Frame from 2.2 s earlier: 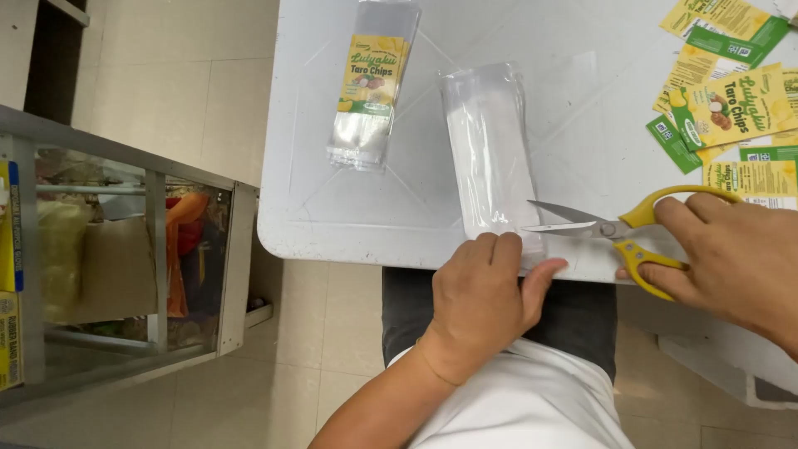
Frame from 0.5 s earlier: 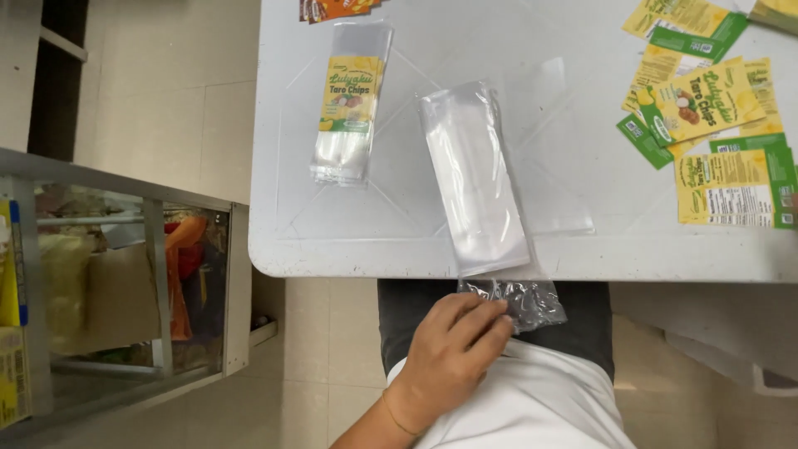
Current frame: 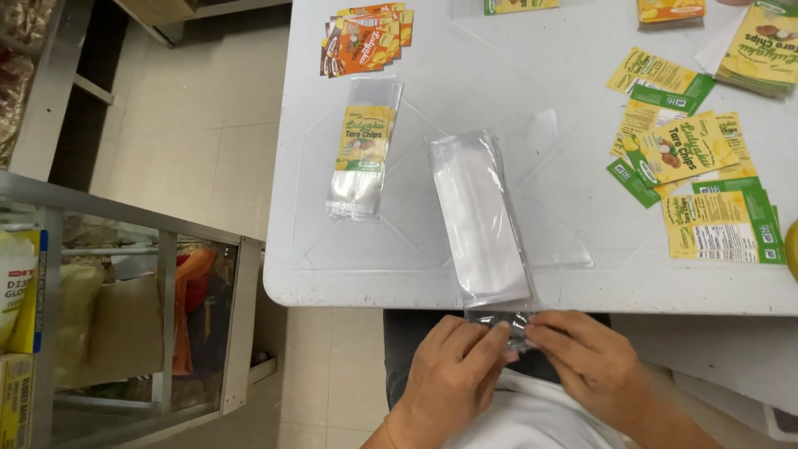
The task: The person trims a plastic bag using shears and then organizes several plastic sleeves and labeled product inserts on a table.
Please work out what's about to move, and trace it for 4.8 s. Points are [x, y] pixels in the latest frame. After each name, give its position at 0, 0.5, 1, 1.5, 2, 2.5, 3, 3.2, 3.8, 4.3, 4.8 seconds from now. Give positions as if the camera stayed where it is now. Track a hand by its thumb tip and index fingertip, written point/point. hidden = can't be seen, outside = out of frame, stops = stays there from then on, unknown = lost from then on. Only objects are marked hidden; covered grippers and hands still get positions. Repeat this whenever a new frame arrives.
clear plastic bag of sleeves: [483, 227] [495, 225] [500, 221] [500, 219] [507, 222] [523, 238] [538, 259] [543, 272] [492, 271] [494, 273] [500, 271]
left hand: [501, 342]/[501, 336] [503, 331]/[522, 320] [532, 297]/[534, 306] [540, 292]/[540, 305] [543, 303]/[547, 307] [580, 317]/[587, 321] [442, 201]/[433, 204] [419, 231]/[423, 242] [379, 263]/[385, 272] [397, 273]/[388, 278] [466, 301]/[429, 246]
right hand: [539, 345]/[530, 332] [571, 323]/[573, 319] [573, 329]/[589, 318] [541, 315]/[553, 305] [565, 345]/[561, 327] [589, 314]/[603, 289] [596, 320]/[621, 279] [629, 305]/[636, 268] [584, 289]/[588, 252] [579, 296]/[578, 253] [580, 285]/[588, 271]

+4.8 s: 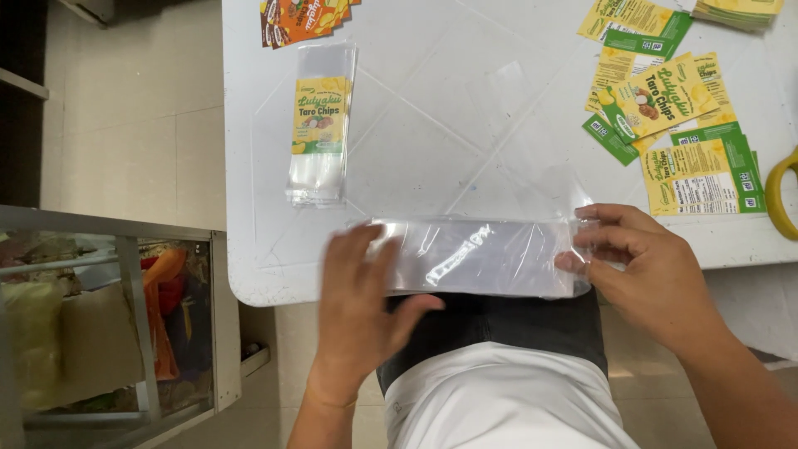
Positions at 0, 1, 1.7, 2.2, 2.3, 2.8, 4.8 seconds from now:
clear plastic bag of sleeves: [476, 258] [462, 256] [475, 259] [464, 258] [461, 256] [477, 254] [418, 256]
left hand: [441, 296]/[397, 242] [520, 293]/[490, 246] [485, 266]/[506, 230] [492, 260]/[497, 232] [498, 258]/[496, 230] [490, 274]/[487, 225] [553, 331]/[556, 251]
right hand: [560, 263]/[567, 247] [542, 262]/[541, 216] [565, 278]/[572, 259] [555, 275]/[549, 270] [551, 277]/[548, 259] [582, 268]/[579, 268] unknown

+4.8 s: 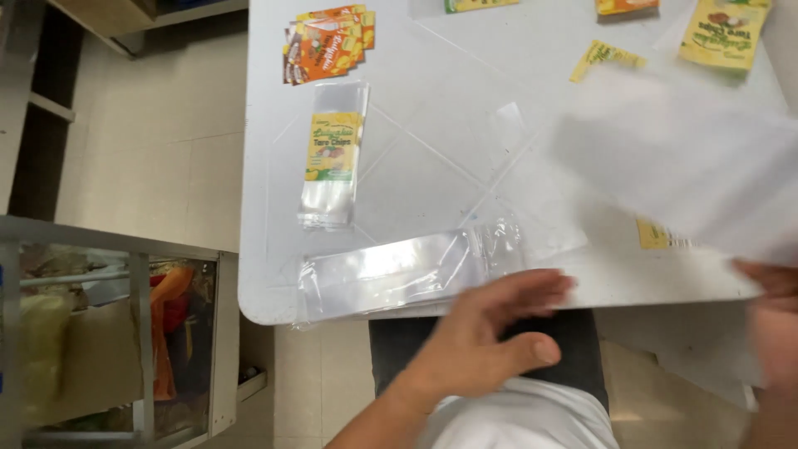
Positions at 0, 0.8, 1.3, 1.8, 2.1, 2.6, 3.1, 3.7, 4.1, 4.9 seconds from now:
thick stack of translucent plastic sleeves: hidden [330, 230] [412, 218] [360, 184] [407, 118] [422, 104] [438, 101] [434, 98] [427, 99] [408, 101]
loose clear plastic sleeves: hidden hidden hidden [516, 128] [502, 111] stops
left hand: [547, 345]/[551, 273] [361, 230]/[367, 211] [434, 221]/[442, 209] [407, 167]/[403, 164] [446, 112]/[446, 109] [466, 99]/[453, 95] [481, 99]/[458, 99] [467, 85]/[456, 91] [476, 98]/[451, 94] [452, 94]/[437, 94]

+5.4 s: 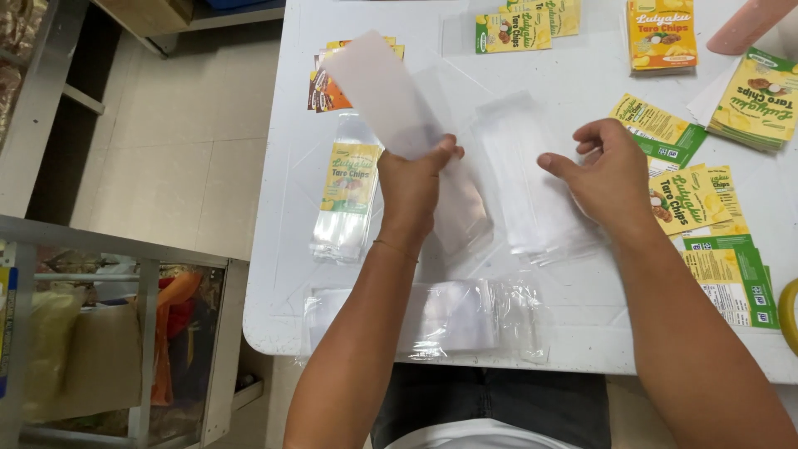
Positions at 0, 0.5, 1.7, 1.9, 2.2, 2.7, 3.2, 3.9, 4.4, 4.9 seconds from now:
thick stack of translucent plastic sleeves: [414, 143] [423, 138] [444, 143] [472, 138] [435, 140] [424, 138] [426, 137] [450, 177] [440, 162] [478, 102]
left hand: [453, 138]/[440, 138] [469, 145]/[464, 142] [488, 155]/[484, 154] [509, 153]/[503, 158] [477, 152]/[475, 154] [466, 147]/[471, 151] [452, 137]/[459, 139] [481, 180]/[454, 180] [473, 156]/[467, 162] [518, 170]/[539, 161]
right hand: [546, 160]/[576, 139] [545, 158]/[569, 143] [533, 163]/[561, 136] [517, 177]/[522, 167] [539, 164]/[562, 145] [543, 162]/[564, 148] [545, 161]/[553, 149] [545, 179]/[548, 168] [550, 157]/[553, 146] [502, 203]/[495, 190]

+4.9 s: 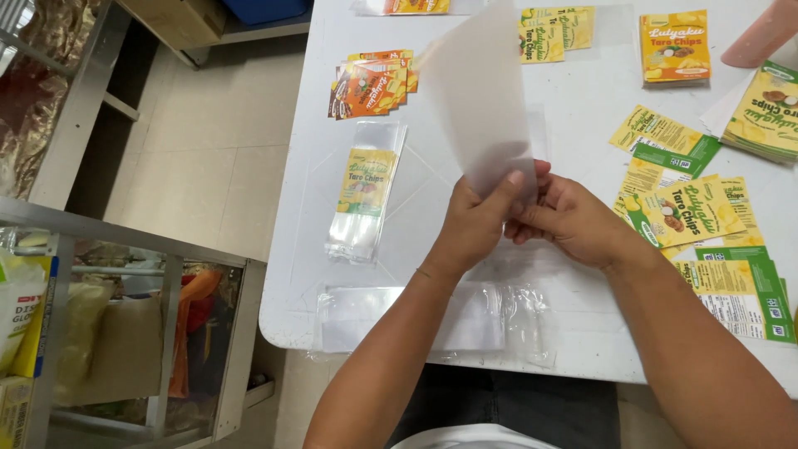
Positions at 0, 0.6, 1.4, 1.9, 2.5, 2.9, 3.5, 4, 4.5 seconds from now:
thick stack of translucent plastic sleeves: [486, 112] [495, 110] [616, 91] [622, 87] [633, 93] [618, 92] [512, 130] [507, 118] [513, 117]
bunch of sleeves with yellow Taro Chips labels: [367, 188] [367, 188] [367, 188] [374, 184] [368, 188] [382, 196] [411, 175] [452, 174] [455, 175]
left hand: [524, 176]/[544, 168] [509, 168]/[512, 157] [367, 226]/[316, 195] [378, 236]/[345, 210] [362, 223]/[353, 220] [367, 228]/[358, 222] [422, 205]/[431, 193] [474, 210]/[465, 189] [471, 215]/[465, 189]
right hand: [510, 209]/[504, 197] [530, 180]/[524, 172] [603, 137]/[610, 122] [620, 129]/[625, 114] [631, 126]/[639, 112] [613, 135]/[615, 113] [536, 179]/[527, 158] [521, 185]/[521, 167] [527, 182]/[529, 160]

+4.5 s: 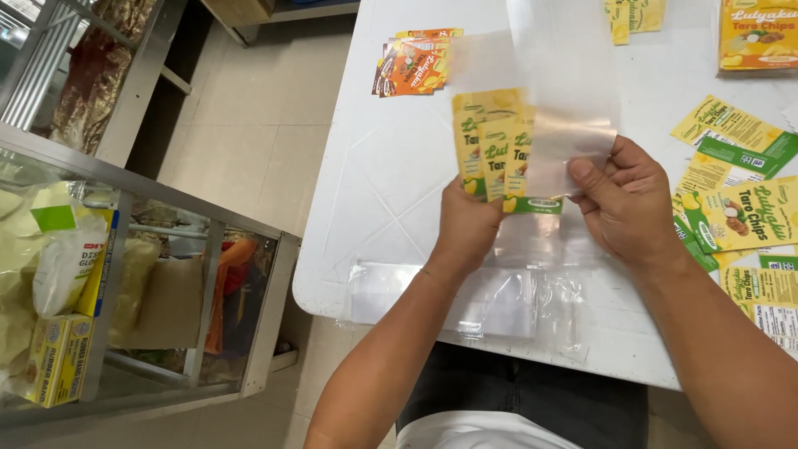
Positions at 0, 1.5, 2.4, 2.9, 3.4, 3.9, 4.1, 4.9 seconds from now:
thick stack of translucent plastic sleeves: [570, 97] [589, 92] [599, 101] [647, 90] [505, 153] [565, 161] [575, 159] outside
bunch of sleeves with yellow Taro Chips labels: [501, 155] [509, 156] [508, 161] [386, 181] stops
left hand: [513, 198]/[509, 171] [504, 181]/[503, 164] [509, 187]/[508, 162] [380, 195]/[349, 170] [549, 135]/[543, 148] [561, 197]/[564, 196] [574, 198]/[577, 199] [523, 118]/[527, 108]
right hand: [577, 167]/[582, 144] [593, 158]/[604, 131] [604, 156]/[617, 130] [640, 136]/[658, 116] [534, 197]/[530, 186] [560, 166]/[560, 179] [568, 161]/[571, 173] outside

